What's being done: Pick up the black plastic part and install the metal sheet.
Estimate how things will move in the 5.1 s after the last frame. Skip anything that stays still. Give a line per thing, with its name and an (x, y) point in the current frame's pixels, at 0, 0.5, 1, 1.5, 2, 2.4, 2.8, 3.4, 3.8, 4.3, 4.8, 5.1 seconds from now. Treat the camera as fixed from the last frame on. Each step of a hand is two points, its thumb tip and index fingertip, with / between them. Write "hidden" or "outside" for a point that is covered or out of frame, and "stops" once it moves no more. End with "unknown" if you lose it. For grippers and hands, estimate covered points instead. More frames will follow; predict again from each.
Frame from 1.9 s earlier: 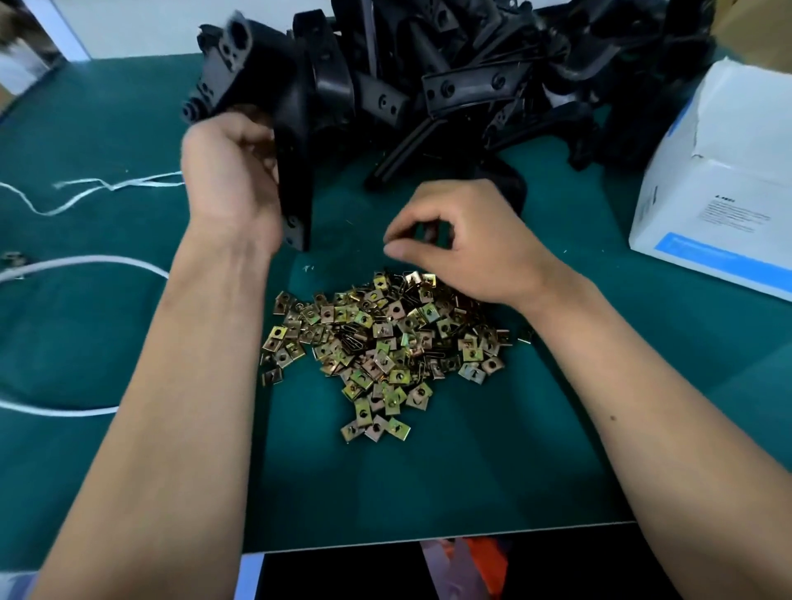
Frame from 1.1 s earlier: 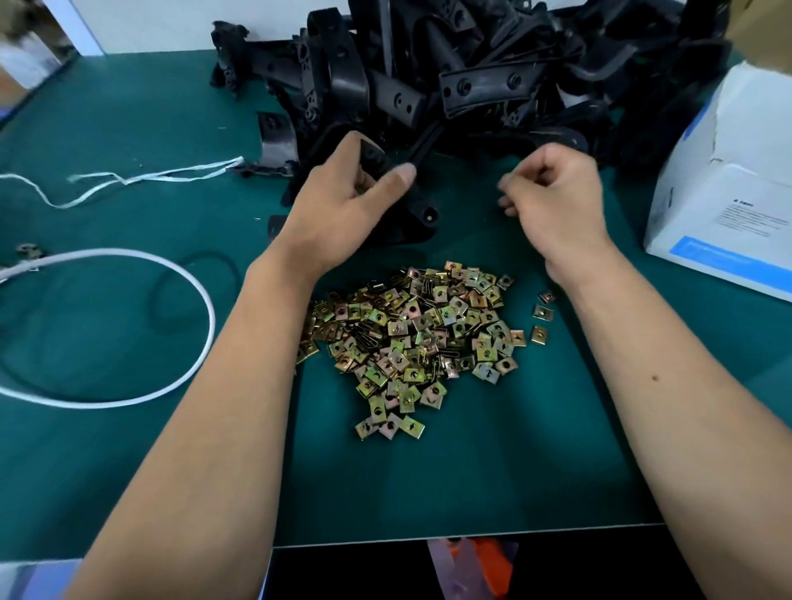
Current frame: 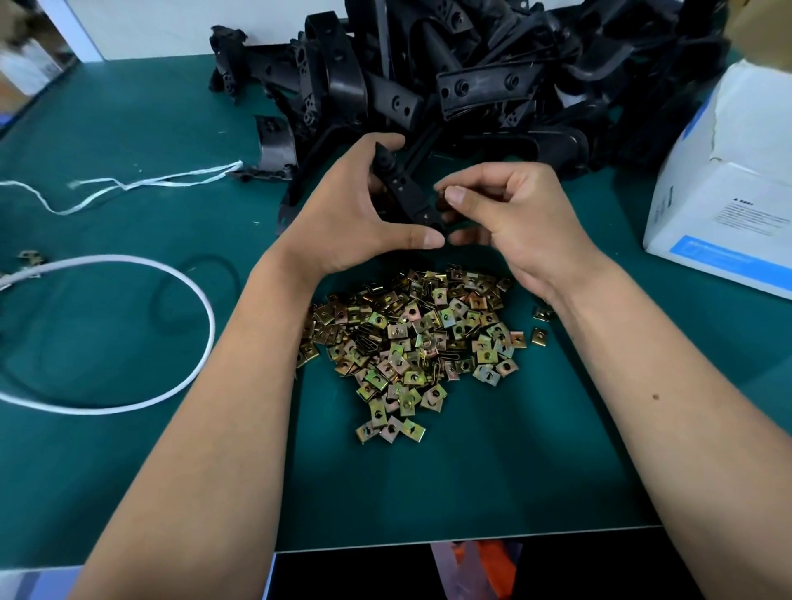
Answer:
black plastic bracket: (396, 198) (397, 198) (397, 197) (398, 195) (397, 193) (394, 189) (367, 183) (375, 189) (420, 208) (428, 209) stops
brass metal clip: (442, 195) (437, 200) (439, 202) (440, 205) (434, 203) (429, 200) (402, 187) (409, 200) (451, 228) (457, 230) stops
brass metal clip: hidden hidden hidden hidden hidden hidden (430, 217) (446, 188) stops
left hand: (440, 241)/(404, 146) (444, 235)/(400, 140) (443, 233)/(394, 142) (453, 236)/(395, 137) (450, 223)/(389, 142) (456, 219)/(391, 158) (423, 197)/(365, 160) (418, 221)/(384, 167) (463, 252)/(419, 152) (477, 255)/(426, 142) stops
right hand: (449, 197)/(439, 192) (436, 204)/(439, 201) (447, 197)/(445, 195) (446, 201)/(447, 185) (441, 194)/(437, 193) (446, 177)/(433, 203) (436, 212)/(433, 218) (458, 193)/(448, 188) (453, 197)/(448, 187) (451, 187)/(457, 178) (455, 181)/(456, 172) (451, 182)/(452, 172)

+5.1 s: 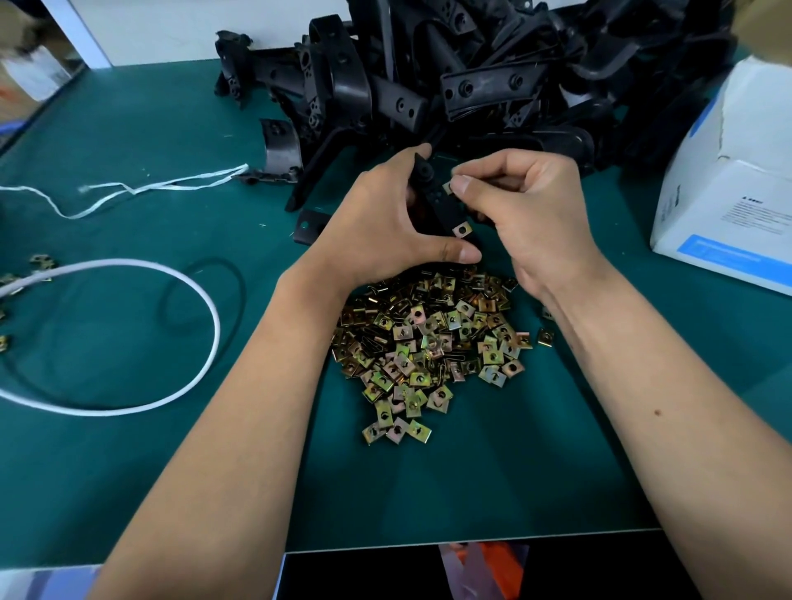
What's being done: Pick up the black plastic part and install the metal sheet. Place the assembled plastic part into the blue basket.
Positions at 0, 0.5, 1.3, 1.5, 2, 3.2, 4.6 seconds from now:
black plastic bracket: (432, 208) (429, 207) (428, 207) (429, 208) (433, 209) outside hidden
brass metal clip: (449, 187) (445, 189) (440, 185) (434, 191) (432, 193) hidden hidden
left hand: (478, 254)/(426, 147) (474, 255)/(422, 147) (472, 238)/(416, 165) (463, 238)/(411, 168) (474, 240)/(416, 161) outside (591, 229)/(595, 226)
right hand: (455, 183)/(456, 173) (450, 187)/(449, 179) (455, 176)/(443, 181) (446, 182)/(435, 186) (460, 172)/(438, 190) outside (641, 229)/(607, 219)

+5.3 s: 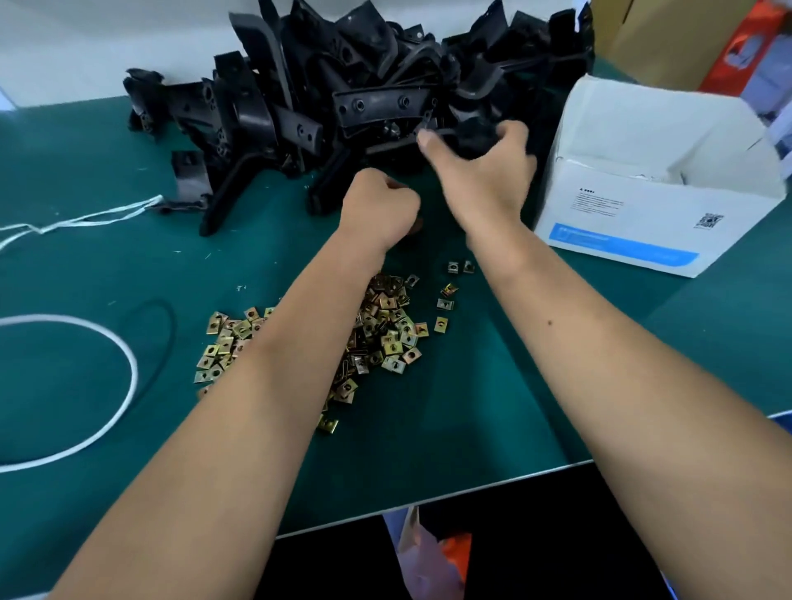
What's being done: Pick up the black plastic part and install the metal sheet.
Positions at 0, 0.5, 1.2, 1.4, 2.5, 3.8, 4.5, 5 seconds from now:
black plastic bracket: (464, 139) (335, 123) (259, 174) (259, 179) (280, 184) (282, 187) (288, 180) (241, 190)
brass metal clip: hidden hidden (303, 309) (314, 288) (331, 200) (318, 203) (303, 201) (265, 214)
left hand: (409, 206)/(410, 209) (375, 155)/(366, 150) (285, 198)/(248, 174) (292, 203)/(246, 181) (295, 204)/(275, 177) (297, 202)/(277, 179) (302, 203)/(288, 174) (246, 175)/(226, 170)
right hand: (423, 129)/(486, 130) (380, 89)/(367, 165) (303, 310)/(302, 303) (308, 281)/(312, 280) (336, 213)/(325, 195) (320, 210)/(321, 203) (308, 205)/(322, 192) (302, 279)/(299, 270)

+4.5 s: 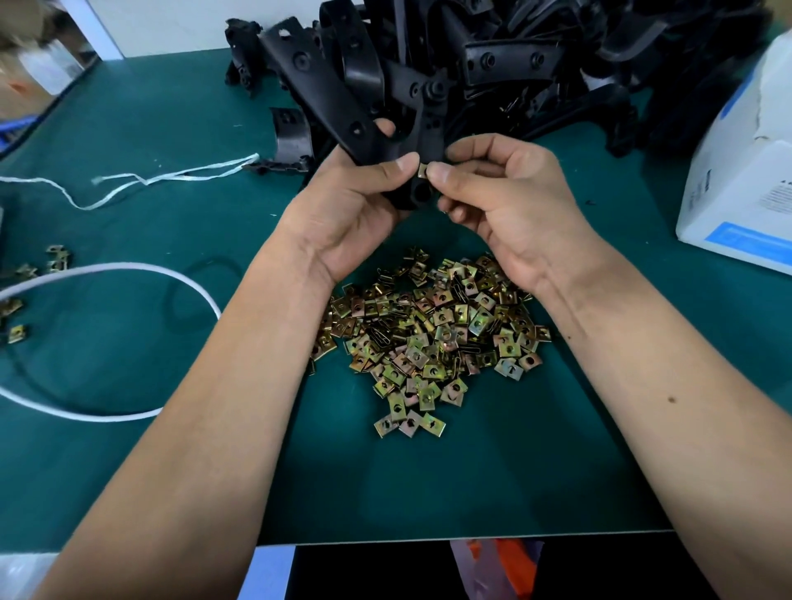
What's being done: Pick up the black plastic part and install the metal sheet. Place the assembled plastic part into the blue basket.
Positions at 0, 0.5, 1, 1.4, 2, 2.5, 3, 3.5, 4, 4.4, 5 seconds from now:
black plastic bracket: (386, 146) (334, 154) (362, 163) (377, 174) (378, 177) (383, 177) (396, 183) (395, 177) (496, 121) hidden outside
brass metal clip: (423, 171) (373, 182) (405, 198) (418, 203) (415, 209) (419, 213) (431, 217) (439, 190) hidden hidden hidden
brass metal clip: hidden (407, 252) (435, 171) (439, 158) (439, 165) (438, 167) (440, 169) (440, 144) hidden hidden hidden
left hand: (421, 173)/(409, 138) (361, 136)/(340, 129) (398, 150)/(407, 146) (415, 159)/(420, 153) (416, 165)/(421, 164) (423, 168)/(413, 165) (437, 174)/(410, 176) (426, 176)/(405, 160) (500, 173)/(492, 114) outside outside
right hand: (430, 176)/(446, 161) (404, 258)/(402, 247) (442, 178)/(443, 167) (446, 167)/(447, 155) (442, 176)/(457, 162) (442, 178)/(477, 161) (445, 179)/(477, 165) (474, 148)/(448, 173) (527, 159)/(522, 181) outside outside

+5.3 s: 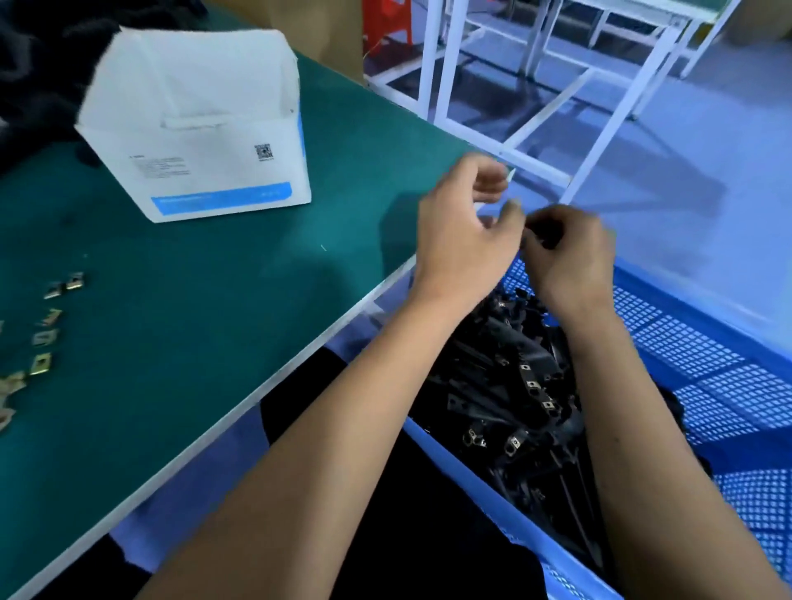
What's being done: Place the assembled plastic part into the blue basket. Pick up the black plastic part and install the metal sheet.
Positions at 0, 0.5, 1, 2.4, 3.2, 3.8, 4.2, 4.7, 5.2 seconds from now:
left hand: (502, 206)/(498, 185) outside outside outside outside outside outside outside outside
right hand: (525, 232)/(518, 236) outside outside outside outside outside outside outside outside

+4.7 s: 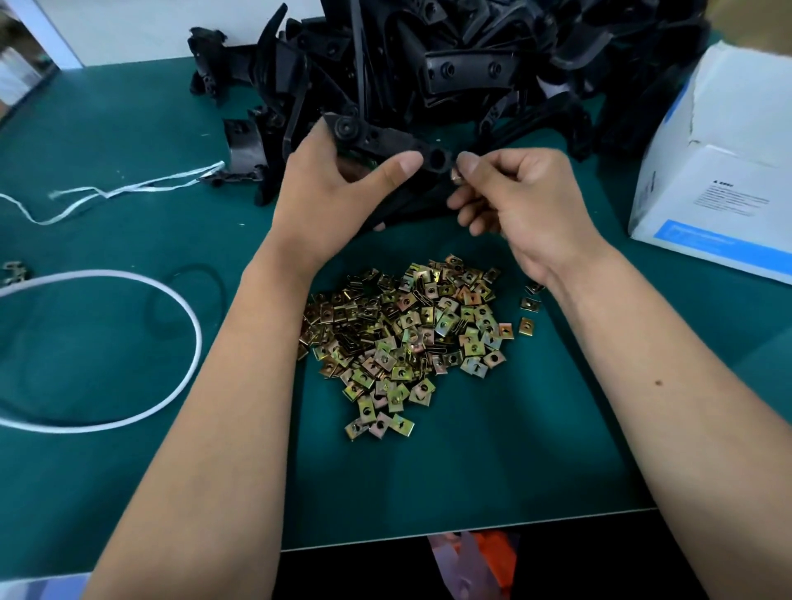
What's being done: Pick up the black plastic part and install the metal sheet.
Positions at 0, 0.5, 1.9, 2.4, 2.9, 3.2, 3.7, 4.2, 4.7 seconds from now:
black plastic bracket: (394, 167) (397, 200) (396, 204) (346, 169) (356, 180) (383, 197) (408, 206) (424, 216) (429, 219)
brass metal clip: (457, 176) (437, 190) (429, 204) (369, 150) (382, 161) (416, 191) (438, 209) (453, 224) (459, 227)
brass metal clip: hidden hidden hidden (369, 275) (421, 219) (454, 181) (447, 182) (434, 187) (437, 189)
left hand: (414, 150)/(385, 149) (426, 201)/(394, 176) (429, 206)/(382, 186) (359, 152)/(321, 154) (373, 159)/(345, 162) (410, 187)/(390, 181) (429, 209)/(417, 197) (443, 222)/(434, 202) (449, 224)/(435, 204)
right hand: (462, 163)/(456, 183) (444, 182)/(435, 201) (433, 192)/(426, 210) (365, 284)/(355, 267) (424, 216)/(423, 220) (462, 185)/(453, 175) (454, 180)/(446, 190) (438, 180)/(435, 202) (439, 185)/(436, 202)

